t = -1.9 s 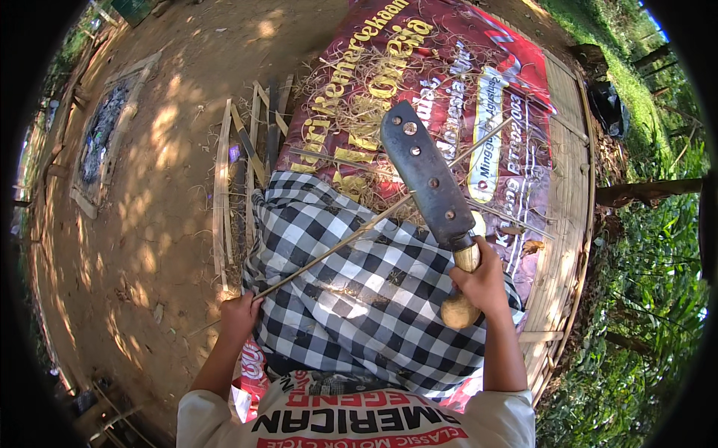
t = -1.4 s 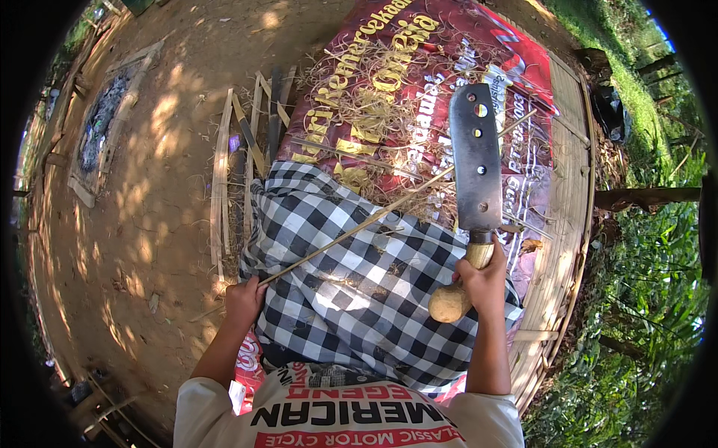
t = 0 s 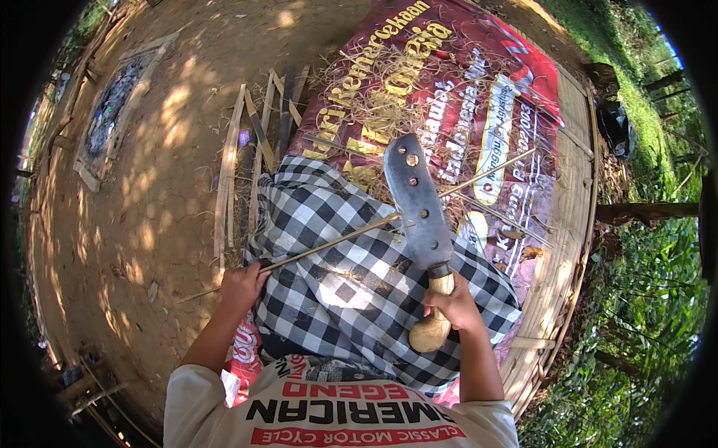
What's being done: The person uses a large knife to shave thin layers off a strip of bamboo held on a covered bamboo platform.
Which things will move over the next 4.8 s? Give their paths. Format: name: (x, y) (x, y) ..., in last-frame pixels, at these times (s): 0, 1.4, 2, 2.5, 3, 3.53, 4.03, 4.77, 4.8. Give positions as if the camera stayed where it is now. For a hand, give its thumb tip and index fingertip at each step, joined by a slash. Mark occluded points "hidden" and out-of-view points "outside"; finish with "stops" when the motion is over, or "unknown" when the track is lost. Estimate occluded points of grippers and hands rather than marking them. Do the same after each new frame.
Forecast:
large knife with wooden handle: (424, 227) (472, 202) (405, 211) (388, 222) (400, 218) (507, 172) (529, 165) (414, 202) (421, 201)
long thin bamboo strip: (371, 226) (380, 209) (364, 208) (336, 224) (343, 227) (372, 190) (368, 204) (362, 220) (366, 218)
left hand: (269, 272)/(258, 271) (271, 272)/(262, 267) (267, 285)/(260, 287) (260, 296)/(256, 293) (264, 293)/(260, 293) (265, 291)/(263, 286) (267, 295)/(265, 293) stops
right hand: (425, 300)/(428, 280) (449, 274)/(455, 269) (434, 290)/(448, 258) (432, 275)/(441, 244) (458, 247)/(460, 235) (517, 224)/(529, 213) (505, 226)/(516, 214) (478, 229)/(481, 218) (483, 228)/(487, 217)

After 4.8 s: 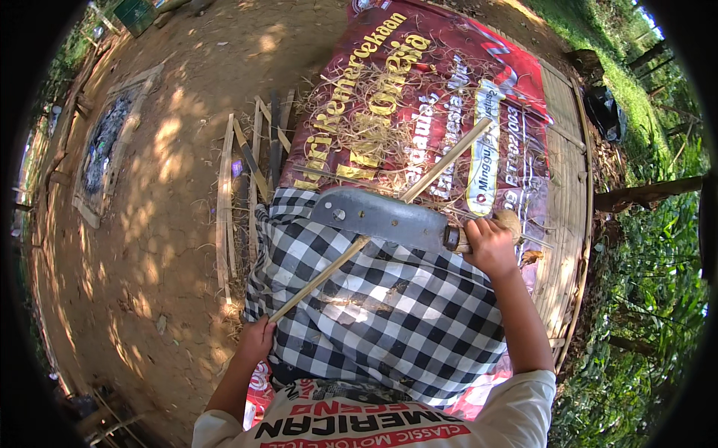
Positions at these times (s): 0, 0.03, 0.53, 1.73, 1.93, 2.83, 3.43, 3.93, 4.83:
large knife with wooden handle: (406, 224) (414, 222) (448, 189) (394, 214) (407, 212) (390, 212) (427, 207) (407, 196) (391, 186)
long thin bamboo strip: (359, 244) (362, 242) (367, 224) (351, 236) (354, 235) (348, 232) (363, 226) (356, 219) (342, 208)
left hand: (273, 323)/(270, 324) (274, 322)/(270, 324) (272, 322)/(269, 321) (272, 318)/(270, 320) (272, 317)/(269, 320) (270, 317)/(266, 320) (271, 315)/(266, 317) (268, 318)/(262, 319) (263, 310)/(259, 316)
right hand: (472, 243)/(474, 232) (478, 241)/(479, 231) (490, 240)/(497, 226) (457, 231)/(460, 219) (464, 227)/(471, 213) (452, 230)/(457, 216) (479, 226)/(484, 210) (461, 215)/(465, 203) (441, 225)/(450, 213)

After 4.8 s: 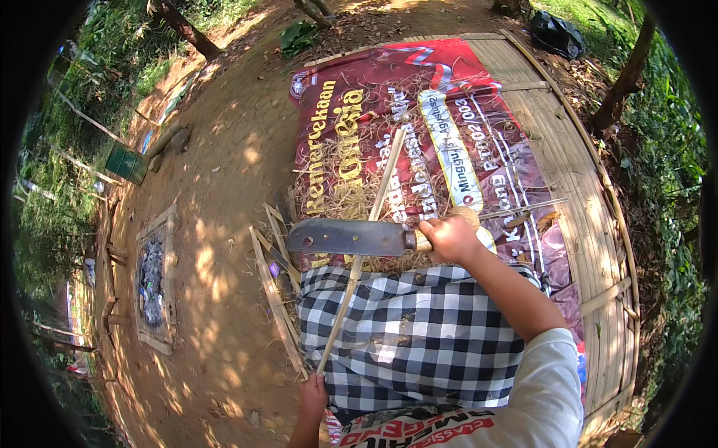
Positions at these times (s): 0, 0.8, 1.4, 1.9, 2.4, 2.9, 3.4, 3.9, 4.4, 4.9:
large knife with wooden handle: (371, 237) (390, 215) (386, 216) (429, 168) (389, 219) (401, 213) (407, 206) (414, 183) (394, 215) (385, 230)
long thin bamboo strip: (356, 270) (362, 263) (361, 257) (360, 256) (351, 254) (358, 256) (361, 256) (353, 256) (346, 256) (348, 263)
right hand: (431, 247)/(431, 233) (442, 230)/(439, 213) (441, 235)/(440, 221) (464, 208)/(471, 198) (446, 229)/(446, 213) (456, 228)/(455, 211) (455, 225)/(454, 212) (459, 211)/(459, 202) (447, 225)/(448, 210) (443, 241)/(440, 226)

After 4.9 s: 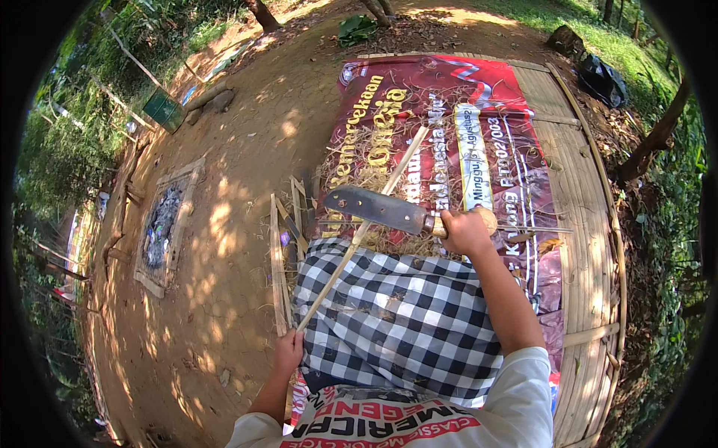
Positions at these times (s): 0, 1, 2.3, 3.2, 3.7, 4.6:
large knife with wooden handle: (397, 214) (462, 180) (449, 195) (415, 238) (416, 247) (407, 260)
long thin bamboo strip: (357, 240) (353, 241) (374, 277) (381, 279) (384, 275) (380, 271)
right hand: (447, 236)/(448, 221) (483, 217)/(490, 212) (458, 265)/(458, 253) (426, 310)/(427, 299) (420, 318)/(420, 308) (413, 330)/(414, 319)

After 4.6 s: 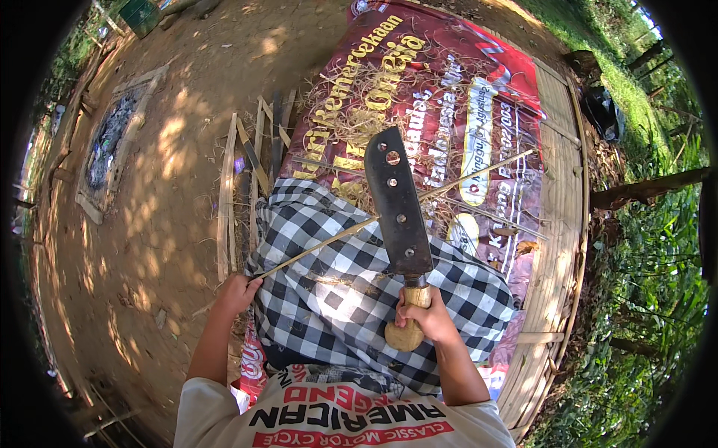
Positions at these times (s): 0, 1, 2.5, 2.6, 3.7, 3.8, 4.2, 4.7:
large knife with wooden handle: (404, 232) (396, 229) (441, 204) (432, 209) (451, 211) (402, 231) (400, 234) (374, 255)
long thin bamboo strip: (355, 228) (350, 220) (356, 218) (357, 218) (353, 219) (358, 221) (357, 223) (332, 239)
right hand: (400, 312)/(401, 300) (406, 308)/(406, 301) (424, 287)/(426, 276) (415, 292)/(416, 281) (425, 289)/(425, 280) (402, 309)/(401, 299) (397, 314)/(397, 302) (393, 330)/(391, 321)

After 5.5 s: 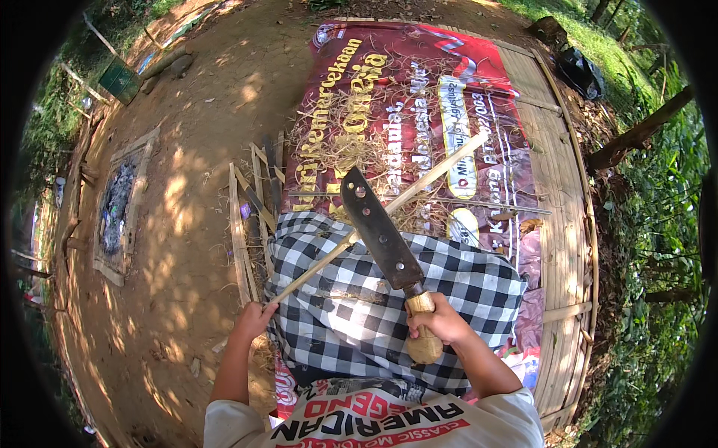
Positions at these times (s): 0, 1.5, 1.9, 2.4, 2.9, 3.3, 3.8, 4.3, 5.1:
large knife with wooden handle: (392, 252) (470, 224) (444, 203) (424, 192) (423, 200) (445, 207) (455, 233) (449, 235) (445, 232)
long thin bamboo strip: (350, 239) (351, 269) (349, 271) (349, 269) (361, 273) (343, 277) (347, 287) stops
left hand: (275, 303)/(261, 316) (277, 338)/(269, 342) (270, 338)/(264, 339) (272, 339)/(267, 338) (288, 333)/(280, 340) (283, 338)/(280, 343) (280, 332)/(273, 335) (279, 332)/(273, 335) (280, 335)/(278, 341)
right hand: (410, 323)/(408, 313) (442, 295)/(443, 283) (424, 275)/(424, 257) (404, 261)/(402, 242) (403, 271)/(403, 253) (436, 279)/(441, 271) (453, 304)/(455, 292) (450, 308)/(449, 297) (456, 298)/(456, 289)

